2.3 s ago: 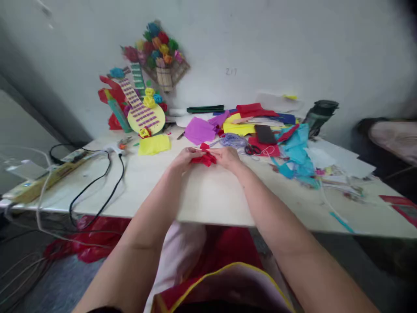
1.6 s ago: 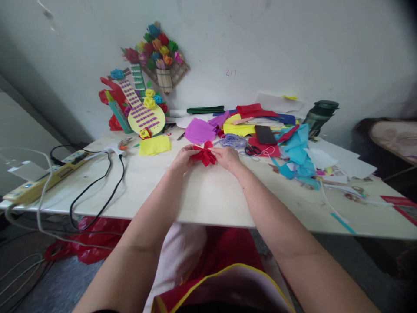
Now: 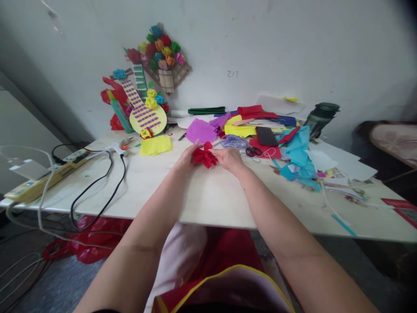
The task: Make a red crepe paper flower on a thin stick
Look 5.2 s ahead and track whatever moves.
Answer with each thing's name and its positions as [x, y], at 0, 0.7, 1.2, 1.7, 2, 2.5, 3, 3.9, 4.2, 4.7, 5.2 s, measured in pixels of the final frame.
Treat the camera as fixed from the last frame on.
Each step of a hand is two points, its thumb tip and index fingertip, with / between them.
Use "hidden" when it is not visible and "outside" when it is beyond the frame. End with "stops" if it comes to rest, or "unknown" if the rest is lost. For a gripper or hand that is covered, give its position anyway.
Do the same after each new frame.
red crepe paper flower: [205, 156] [205, 157] [206, 159] [205, 159] [205, 158] [204, 158] [205, 156] [203, 151] [200, 148] [200, 146] [206, 149]
thin wooden stick: [210, 150] [209, 150] [207, 152] [208, 152] [208, 151] [208, 152] [209, 151] [212, 150] [217, 149] [221, 142] [218, 141]
left hand: [199, 140]/[202, 146] [205, 150]/[205, 153] [206, 153]/[204, 157] [206, 151]/[204, 156] [206, 152]/[203, 156] [206, 152]/[203, 154] [202, 154]/[205, 151] [201, 152]/[199, 148] [198, 149]/[197, 144] [198, 147]/[194, 137] [204, 150]/[198, 138]

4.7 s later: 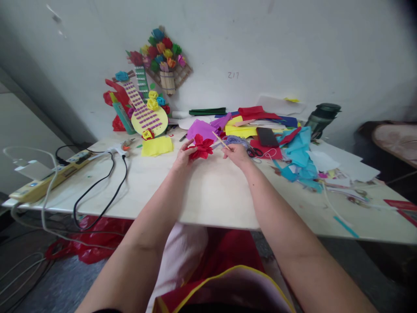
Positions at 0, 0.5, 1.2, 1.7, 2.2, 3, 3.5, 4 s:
red crepe paper flower: [201, 147] [207, 149] [209, 156] [207, 163] [207, 170] [208, 157] [211, 160] [211, 163]
thin wooden stick: [222, 143] [219, 142] [219, 142] [212, 147] [211, 152] [218, 142] [219, 142] [216, 144]
left hand: [199, 148]/[195, 138] [204, 151]/[199, 139] [200, 144]/[204, 144] [206, 154]/[207, 147] [208, 159]/[207, 156] [201, 151]/[198, 150] [204, 153]/[201, 151] [208, 154]/[209, 149]
right hand: [223, 149]/[222, 154] [216, 147]/[220, 155] [218, 151]/[220, 155] [214, 155]/[218, 160] [212, 156]/[215, 161] [215, 148]/[217, 156] [219, 151]/[223, 156] [217, 152]/[222, 157]

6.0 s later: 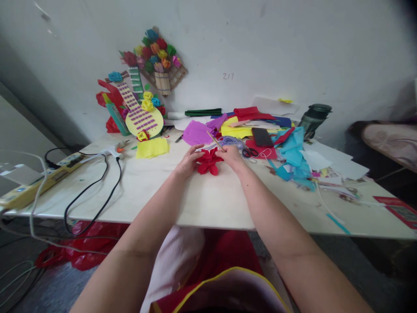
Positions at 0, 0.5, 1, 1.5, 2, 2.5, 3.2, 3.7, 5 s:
thin wooden stick: [216, 143] [212, 146] [211, 146] [209, 147] [212, 149] [210, 150] [210, 153] [210, 153] [207, 155]
left hand: [204, 154]/[204, 146] [207, 155]/[203, 146] [205, 158]/[203, 150] [206, 156]/[205, 157] [207, 157]/[205, 159] [208, 157]/[205, 159] stops
right hand: [216, 153]/[218, 156] [212, 154]/[216, 158] [211, 154]/[214, 158] [210, 155]/[213, 157] [209, 150]/[211, 157] [212, 150]/[211, 156] [212, 154]/[207, 153] stops

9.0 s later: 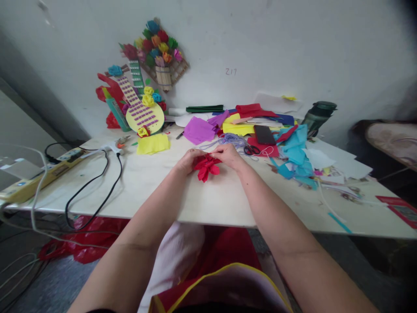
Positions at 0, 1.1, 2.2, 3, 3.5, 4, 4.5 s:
right hand: [211, 155]/[209, 155] [210, 156]/[208, 157] [213, 154]/[212, 158] [212, 154]/[221, 159] [212, 153]/[218, 160] [213, 154]/[220, 159] [212, 154]/[215, 160]

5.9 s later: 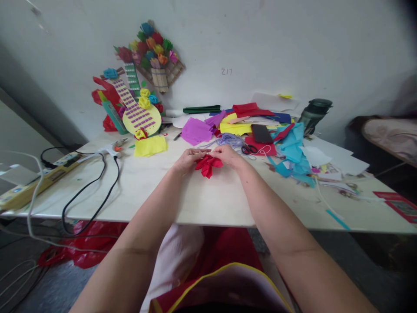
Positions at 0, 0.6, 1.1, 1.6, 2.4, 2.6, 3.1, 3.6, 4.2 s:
red crepe paper flower: [208, 164] [206, 163] [203, 156] [205, 155] [206, 155] [205, 155] [203, 156] [206, 161] [205, 162]
thin wooden stick: [203, 152] [208, 152] [222, 146] [225, 142] [225, 142] [224, 142] [211, 144] [205, 149] [202, 154]
left hand: [208, 155]/[211, 153] [204, 154]/[207, 155] [200, 147]/[200, 151] [200, 146]/[200, 148] [202, 147]/[201, 146] [202, 147]/[202, 148] [201, 148]/[200, 150] [205, 152]/[204, 154] [203, 150]/[206, 152]
right hand: [209, 154]/[213, 159] [218, 154]/[213, 154] [217, 152]/[215, 154] [215, 154]/[212, 150] [211, 154]/[209, 148] [210, 154]/[208, 148] [210, 153]/[202, 151] [208, 152]/[204, 151] [208, 154]/[206, 155]

